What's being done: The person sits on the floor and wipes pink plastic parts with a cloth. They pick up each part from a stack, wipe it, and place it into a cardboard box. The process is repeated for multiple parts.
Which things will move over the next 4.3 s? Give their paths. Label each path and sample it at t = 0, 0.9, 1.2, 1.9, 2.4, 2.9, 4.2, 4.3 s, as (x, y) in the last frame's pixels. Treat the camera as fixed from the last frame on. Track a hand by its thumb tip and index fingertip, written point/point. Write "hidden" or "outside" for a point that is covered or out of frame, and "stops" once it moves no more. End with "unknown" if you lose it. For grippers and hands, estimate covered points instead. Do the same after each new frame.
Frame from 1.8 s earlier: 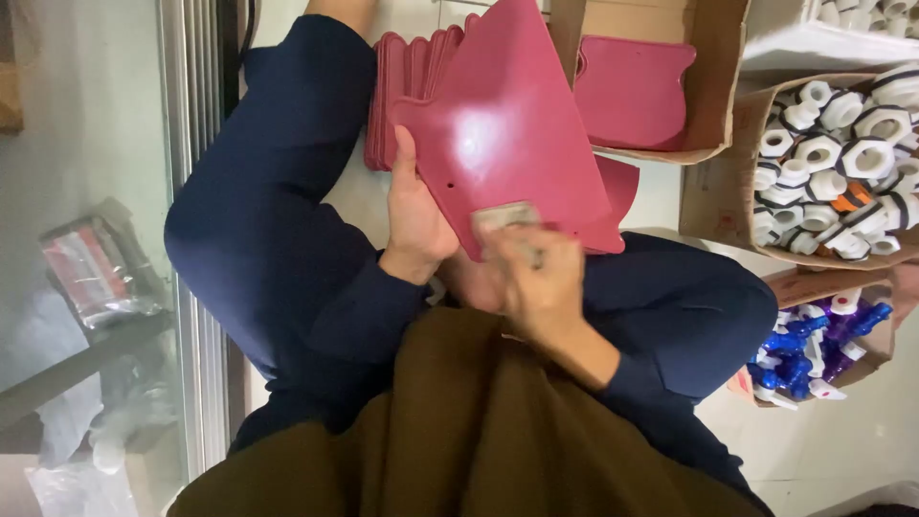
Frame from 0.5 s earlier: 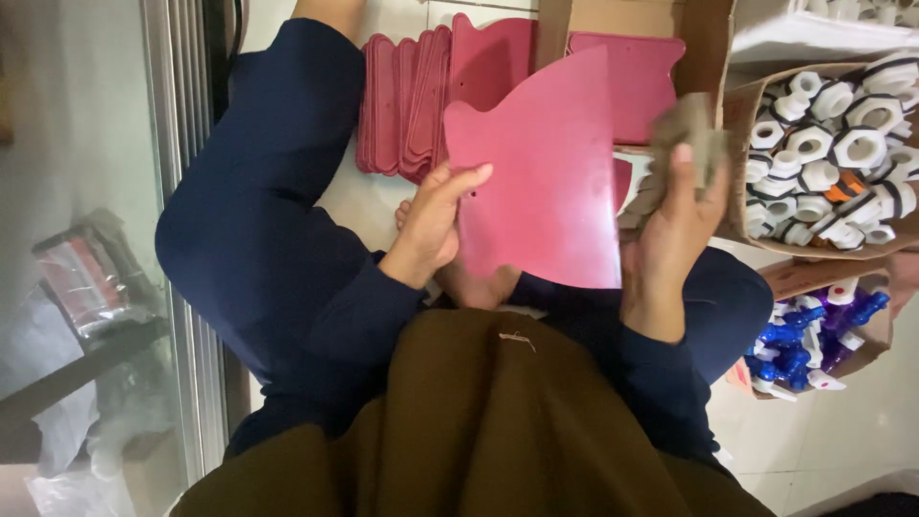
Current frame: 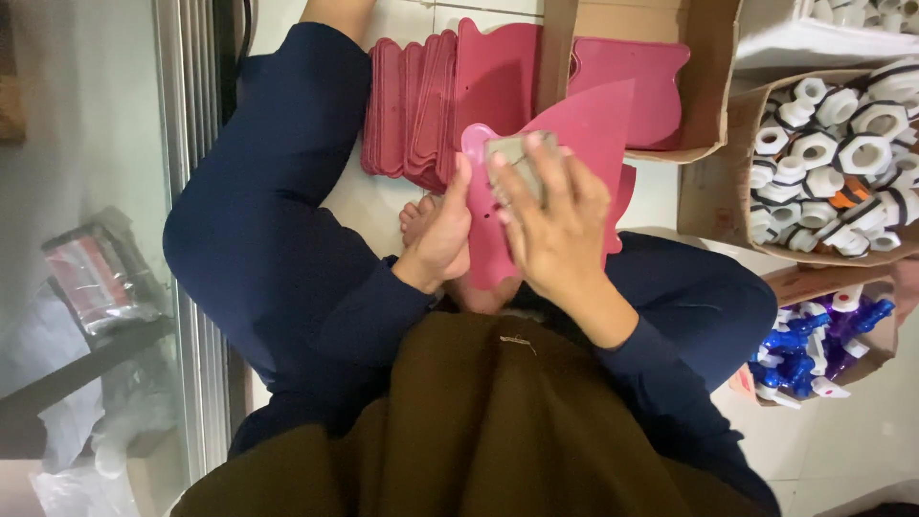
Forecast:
beige wiping cloth: (517, 162) (642, 117) (515, 152) (575, 145) (598, 149) (562, 187) hidden hidden
pink plastic scraper: (563, 172) (560, 208) (561, 188) (540, 199) (520, 155) (482, 129) (722, 61) (676, 91)
left hand: (467, 151)/(430, 190) (480, 164)/(520, 170) (469, 145)/(530, 150) (486, 157)/(497, 166) (449, 144)/(449, 171) (393, 122)/(466, 107) (504, 170)/(516, 132) (501, 166)/(517, 132)
right hand: (500, 212)/(491, 161) (628, 155)/(623, 174) (499, 198)/(489, 157) (544, 177)/(548, 143) (566, 173)/(578, 133) (522, 222)/(518, 202) (793, 59)/(803, 72) (774, 60)/(779, 70)

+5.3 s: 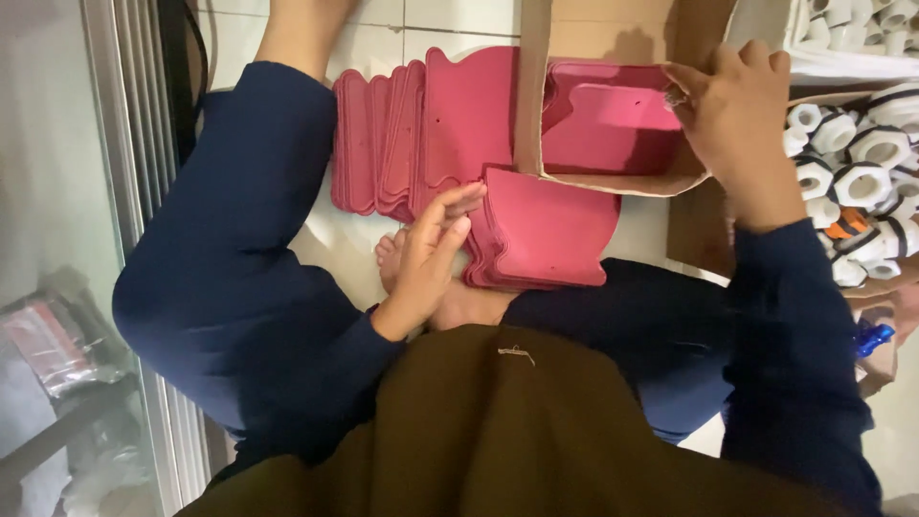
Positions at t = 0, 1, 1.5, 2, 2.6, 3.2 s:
beige wiping cloth: (675, 98) (528, 277) (581, 282) (548, 271) (506, 201) (588, 183)
pink plastic scraper: (551, 230) (548, 226) (530, 223) (509, 243) (496, 277) (511, 259)
pink plastic scraper: hidden hidden (495, 259) (372, 254) stops
left hand: (466, 218)/(478, 187) (442, 205)/(443, 174) (503, 259)/(490, 212) (495, 253)/(500, 226) (455, 232)/(473, 212) (441, 213)/(484, 207)
right hand: (667, 89)/(668, 61) (519, 288)/(534, 246) (566, 283)/(571, 269) (508, 273)/(514, 244) (520, 218)/(506, 190) (591, 207)/(588, 198)

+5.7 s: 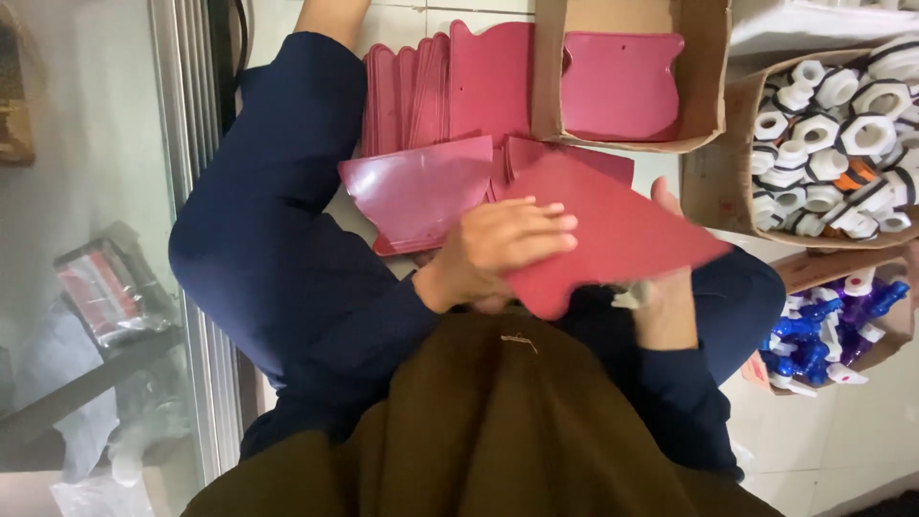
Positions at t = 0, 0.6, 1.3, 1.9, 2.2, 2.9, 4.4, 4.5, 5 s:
beige wiping cloth: (629, 297) (665, 173) (576, 138) (512, 156) (517, 139) (538, 174) hidden hidden hidden
pink plastic scraper: (603, 233) (536, 157) (544, 192) (559, 170) (559, 171) (524, 139) (670, 67) (664, 79) (647, 88)
left hand: (517, 313)/(569, 236) (472, 151)/(497, 138) (495, 187)/(513, 170) (492, 172)/(513, 152) (496, 166)/(515, 143) (460, 139)/(509, 137) (460, 151)/(436, 107) (449, 165)/(421, 126) (450, 184)/(419, 129)
right hand: (646, 198)/(623, 194) (655, 175)/(676, 153) (583, 158)/(590, 116) (511, 186)/(510, 163) (508, 167)/(503, 132) (531, 193)/(525, 166) (736, 64)/(749, 62) (719, 55)/(724, 55) (669, 29)/(674, 37)

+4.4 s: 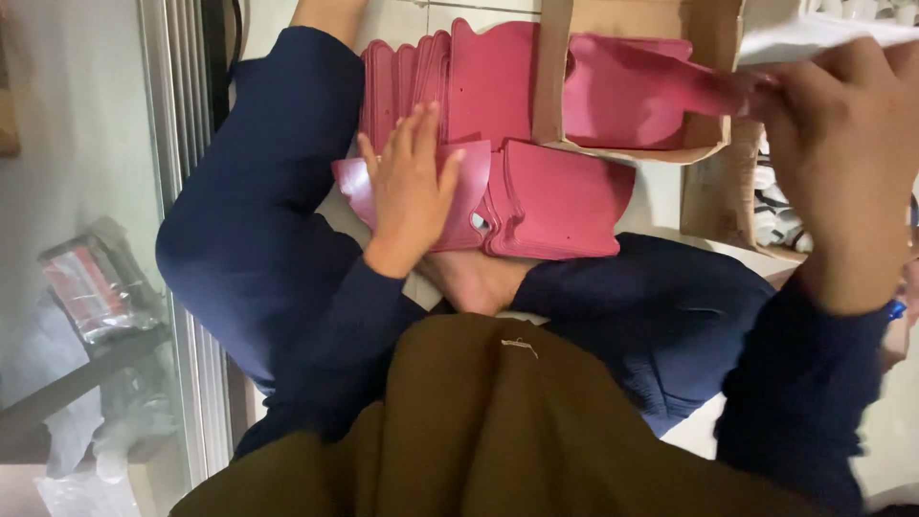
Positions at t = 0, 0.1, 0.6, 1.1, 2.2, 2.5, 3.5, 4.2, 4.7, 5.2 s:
beige wiping cloth: hidden hidden hidden hidden (573, 228) (607, 225) (527, 148) (594, 126) (495, 156) (536, 153)
pink plastic scraper: (678, 86) (671, 96) (654, 98) (617, 87) (604, 105) stops
pink plastic scraper: (414, 197) (414, 197) (414, 197) (414, 197) (499, 116) (498, 136) (531, 183) (534, 210) (552, 210) (540, 199)
left hand: (459, 158)/(436, 111) (447, 170)/(420, 128) (448, 187)/(418, 130) (448, 174)/(418, 126) (464, 189)/(396, 148) (454, 161)/(463, 145) (473, 169)/(500, 153) (476, 172)/(528, 172) (461, 185)/(497, 197) (482, 165)/(527, 169)
right hand: (747, 81)/(760, 80) (729, 69)/(734, 70) (679, 36)/(684, 45) (624, 91)/(615, 41) (585, 175)/(578, 185) (625, 193)/(630, 182) (492, 196)/(515, 142) (595, 176)/(616, 152) (477, 202)/(474, 168) (514, 188)/(518, 153)

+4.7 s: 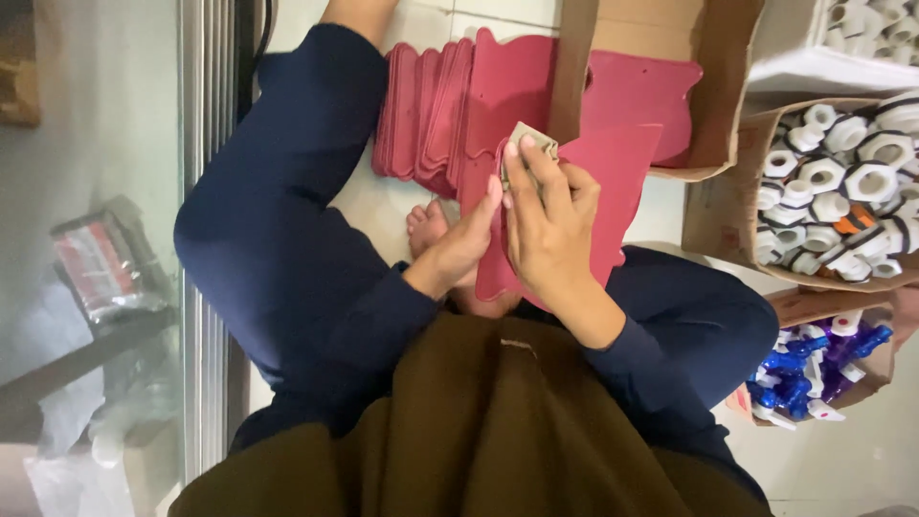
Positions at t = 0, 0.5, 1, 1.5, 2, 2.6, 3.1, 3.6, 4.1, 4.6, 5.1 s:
beige wiping cloth: (528, 149) (568, 150) (591, 173) (603, 191) (671, 312) (692, 195) (623, 146) (695, 129) (535, 178) (552, 151) (533, 188)
pink plastic scraper: (577, 208) (568, 196) (539, 153) (501, 126) (621, 238) (584, 178) (586, 195) (589, 200) (586, 180) (596, 201) (576, 158)
left hand: (490, 177)/(523, 192) (515, 158)/(557, 166) (467, 129)/(520, 136) (412, 120)/(469, 108) (559, 284)/(596, 242) (499, 181)/(507, 170) (516, 191)/(530, 181) (508, 190)/(519, 181) (512, 183)/(525, 175) (525, 192)/(538, 180) (497, 164)/(503, 155)
right hand: (506, 194)/(507, 160) (544, 183)/(551, 149) (563, 203)/(572, 168) (595, 212)/(597, 188) (676, 216)/(663, 225) (687, 186)/(712, 165) (592, 176)/(611, 129) (703, 145)/(706, 113) (525, 208)/(529, 175) (539, 181)/(535, 149) (528, 213)/(524, 193)

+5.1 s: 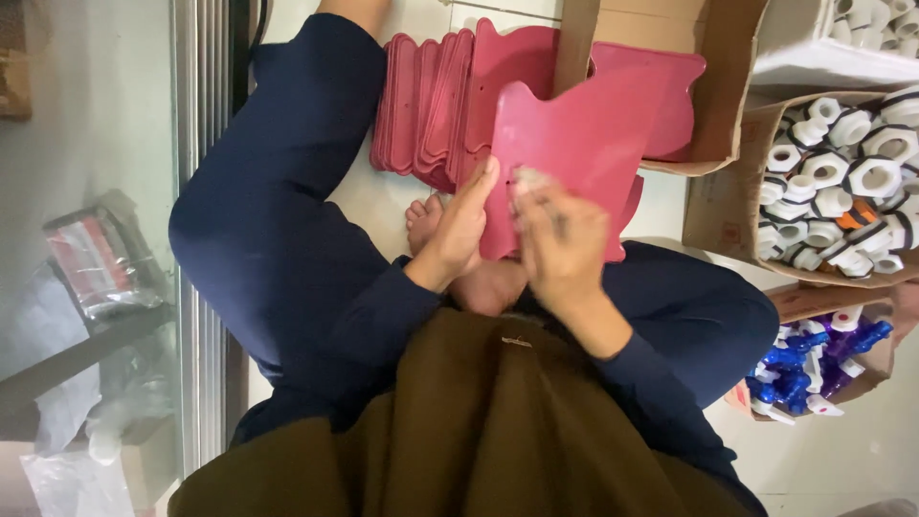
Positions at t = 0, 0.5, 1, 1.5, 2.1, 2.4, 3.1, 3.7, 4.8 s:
beige wiping cloth: (528, 188) (506, 220) (503, 223) (611, 267) hidden hidden (655, 103) (554, 259) (551, 145)
pink plastic scraper: (570, 158) (539, 141) (527, 126) (623, 167) (689, 115) (634, 98) (638, 85) (640, 102) (640, 102)
pink plastic scraper: (587, 208) (587, 208) (587, 208) (587, 208) (587, 208) (587, 208) (587, 208) (570, 196) (556, 196)
left hand: (491, 164)/(497, 155) (451, 155)/(449, 147) (436, 156)/(441, 145) (563, 234)/(588, 195) (531, 193)/(513, 132) (523, 187)/(506, 130) (518, 175)/(501, 122) (500, 166)/(482, 113) (510, 166)/(542, 165)
right hand: (524, 214)/(519, 194) (504, 238)/(497, 220) (507, 246)/(496, 228) (581, 240)/(595, 231) (761, 102)/(759, 114) (657, 94)/(665, 97) (634, 117)/(647, 74) (546, 260)/(554, 233) (527, 188)/(540, 147)

